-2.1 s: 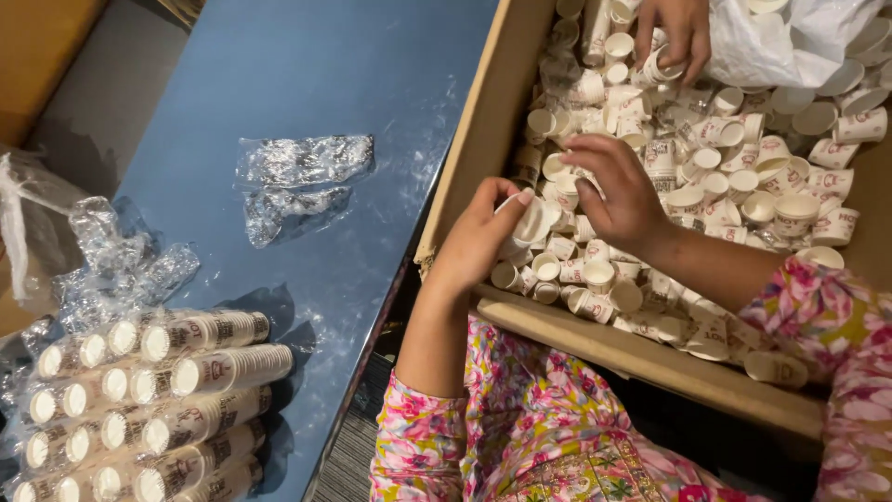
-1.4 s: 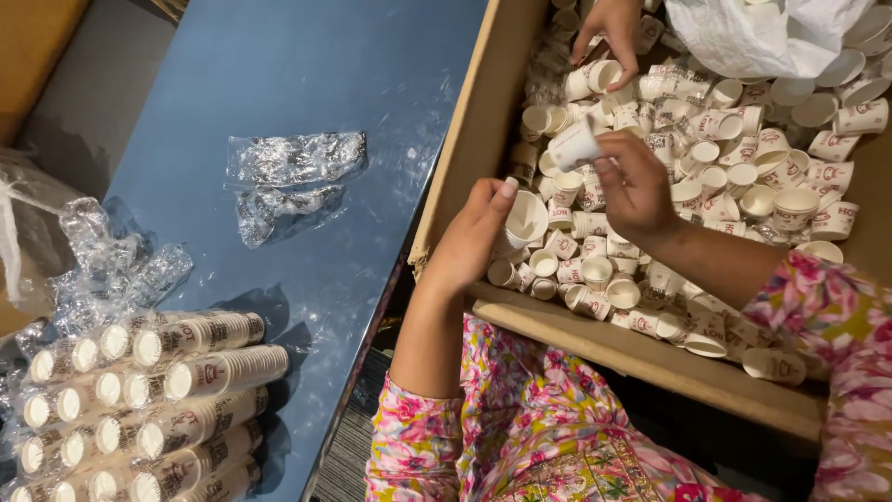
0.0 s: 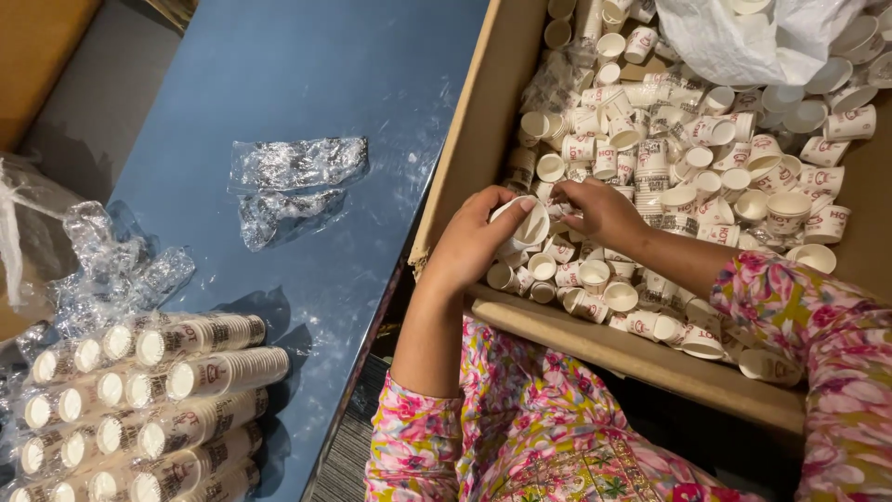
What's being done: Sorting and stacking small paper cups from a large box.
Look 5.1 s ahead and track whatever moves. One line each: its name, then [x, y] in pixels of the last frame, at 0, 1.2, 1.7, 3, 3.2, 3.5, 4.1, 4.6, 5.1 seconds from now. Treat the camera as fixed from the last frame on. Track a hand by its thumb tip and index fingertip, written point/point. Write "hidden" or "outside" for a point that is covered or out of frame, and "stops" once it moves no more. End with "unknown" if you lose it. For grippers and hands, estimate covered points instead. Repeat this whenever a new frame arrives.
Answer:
tall stack of white paper cups: [520, 229] [516, 216] [517, 215] [504, 206] [506, 209] [512, 211] [527, 192] [685, 155] [685, 163]
left hand: [525, 204]/[519, 209] [519, 192]/[514, 200] [524, 194]/[516, 198] [508, 187]/[507, 190] [510, 187]/[507, 189] [503, 186]/[516, 195] [507, 208]/[520, 172] [661, 218]/[641, 160] [638, 224]/[638, 160]
right hand: [561, 220]/[557, 196] [550, 269]/[544, 254] [553, 309]/[550, 305] [572, 251]/[559, 236] [568, 256]/[547, 238] [556, 229]/[548, 217] [563, 208]/[543, 183] [700, 177]/[753, 87] [694, 194]/[736, 108]

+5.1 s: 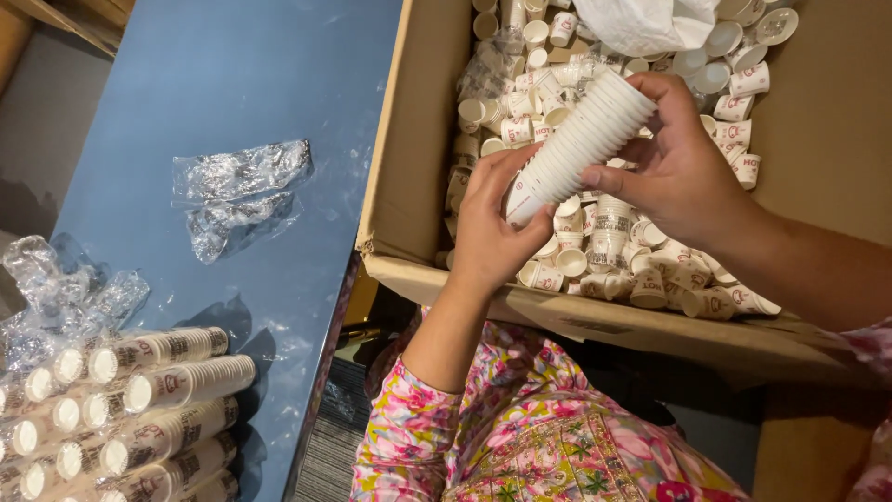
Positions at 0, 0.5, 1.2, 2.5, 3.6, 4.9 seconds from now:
tall stack of white paper cups: [580, 148] [576, 151] [583, 146] [572, 169] [564, 184] [532, 169]
left hand: [546, 211]/[536, 149] [555, 207]/[534, 150] [556, 211]/[538, 149] [554, 217]/[536, 166] [576, 224]/[540, 158] [548, 191]/[528, 165]
right hand: [592, 177]/[618, 90] [594, 174]/[609, 95] [600, 167]/[613, 92] [596, 208]/[598, 138] [583, 232]/[579, 151] [611, 108]/[608, 95]

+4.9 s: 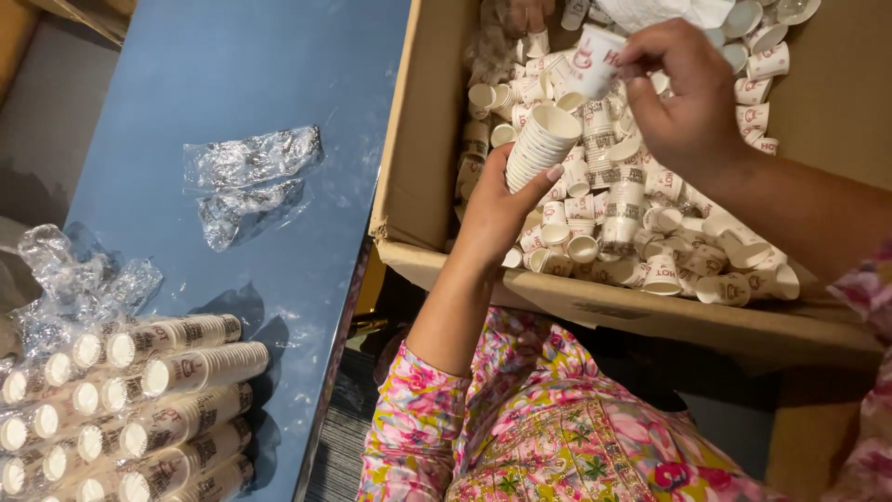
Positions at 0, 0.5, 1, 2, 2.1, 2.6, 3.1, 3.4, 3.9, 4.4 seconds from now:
tall stack of white paper cups: [539, 151] [546, 134] [560, 137] [557, 138] [560, 137] [677, 31] outside outside outside [673, 3]
clear plastic sleeve: [249, 212] [249, 212] [249, 212] [345, 163] [347, 158] [462, 74] [611, 145] [575, 141] [601, 158] [614, 196]
small white paper cup: [596, 61] [554, 79] hidden hidden hidden hidden hidden hidden hidden hidden
left hand: [556, 172]/[535, 147] [508, 146]/[519, 128] [415, 174]/[362, 141] [304, 196]/[295, 198] [297, 191]/[294, 194] [433, 87]/[406, 56] [582, 88]/[577, 56] [545, 90]/[552, 53] [597, 127]/[575, 34] [614, 135]/[599, 10]
right hand: [621, 85]/[617, 72] [549, 199]/[564, 85] [562, 190]/[587, 72] [566, 185]/[577, 71] [567, 185]/[581, 69] [646, 114]/outside [635, 38]/outside [614, 65]/outside [617, 72]/outside [639, 94]/outside

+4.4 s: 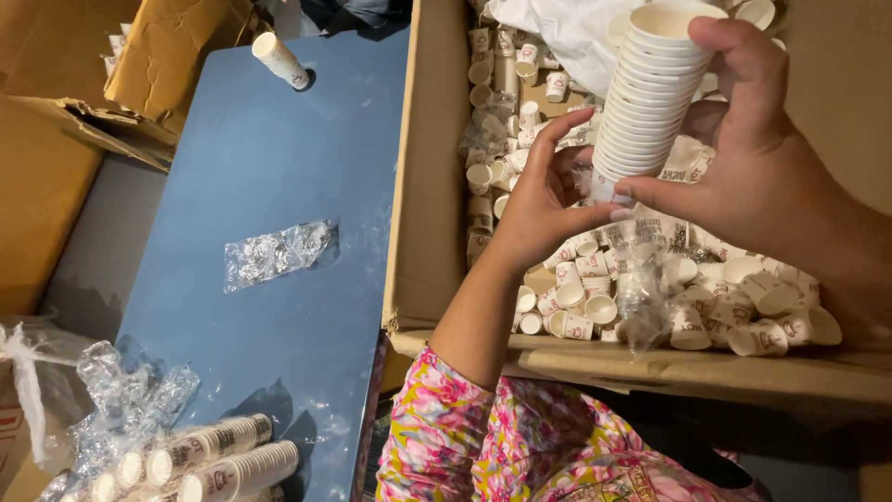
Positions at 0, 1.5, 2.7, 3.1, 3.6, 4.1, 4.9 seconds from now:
tall stack of white paper cups: [647, 109] [647, 120] [639, 246] [616, 218] [571, 237] [611, 216] [578, 286]
clear plastic sleeve: [634, 265] [603, 235] [638, 253] [616, 221] [572, 233] [614, 209] [578, 286]
left hand: [620, 214]/[586, 114] [599, 179]/[630, 164] [634, 282]/[652, 224] [650, 254]/[639, 198] [572, 166]/[581, 185] [631, 211]/[597, 149] [590, 191]/[586, 168]
right hand: [633, 183]/[706, 35] [637, 193]/[704, 51] [635, 250]/[590, 153] [633, 220]/[622, 147] [605, 223]/[588, 180] [655, 155]/[666, 119] [608, 234]/[584, 175]

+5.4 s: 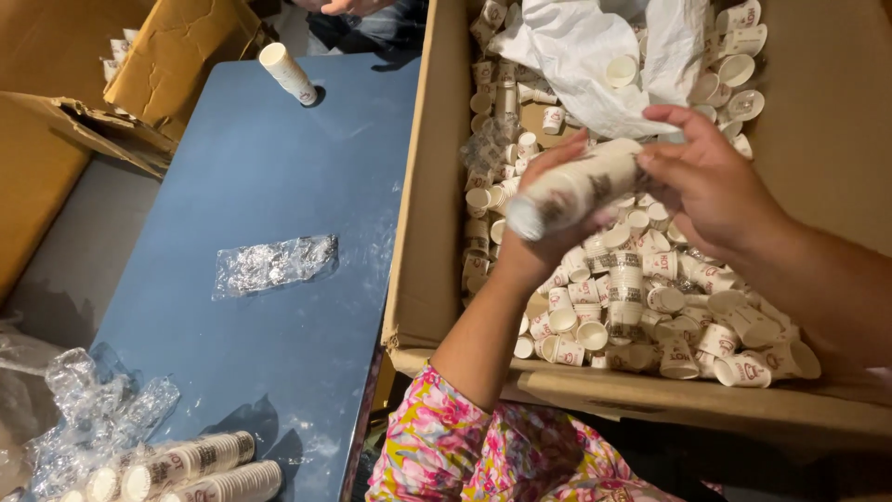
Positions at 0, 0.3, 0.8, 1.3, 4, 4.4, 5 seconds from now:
tall stack of white paper cups: [576, 188] [520, 175] [525, 178] [526, 172] outside hidden hidden
clear plastic sleeve: [576, 188] [520, 175] [525, 178] [526, 172] outside hidden hidden
left hand: [609, 215]/[583, 145] [503, 164]/[525, 157] [503, 160]/[517, 153] [552, 200]/[550, 159] outside unknown
right hand: [653, 148]/[657, 105] [598, 236]/[583, 163] [587, 232]/[565, 219] [588, 260]/[592, 238] [618, 277]/[579, 267] [542, 394]/[505, 355] [568, 388]/[523, 349]

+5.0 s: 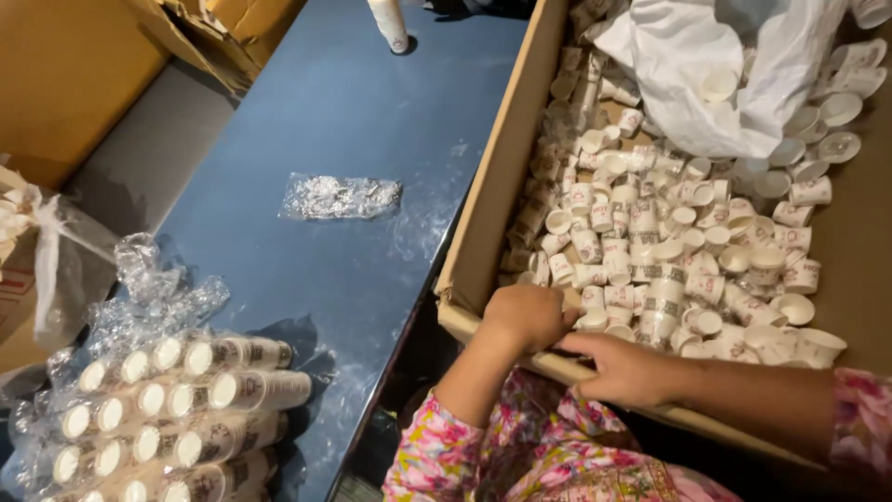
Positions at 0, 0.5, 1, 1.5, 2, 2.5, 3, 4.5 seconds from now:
short stack of white paper cups: hidden hidden [520, 280] [536, 258] [522, 264] [546, 270] [534, 288] [535, 278]
small white paper cup: hidden hidden hidden hidden [571, 273] [552, 268] hidden hidden
left hand: [580, 321]/[551, 315] [546, 291]/[527, 284] [534, 284]/[518, 272] [532, 282]/[524, 236] [531, 284]/[511, 245] [547, 298]/[551, 246] [530, 311]/[538, 274] [534, 302]/[539, 255]
right hand: [578, 402]/[542, 357] [555, 360]/[549, 343] [558, 334]/[565, 327] [568, 280]/[554, 248] [560, 287]/[556, 259] [557, 274]/[552, 254] [585, 309]/[576, 303] [566, 263]/[560, 248]

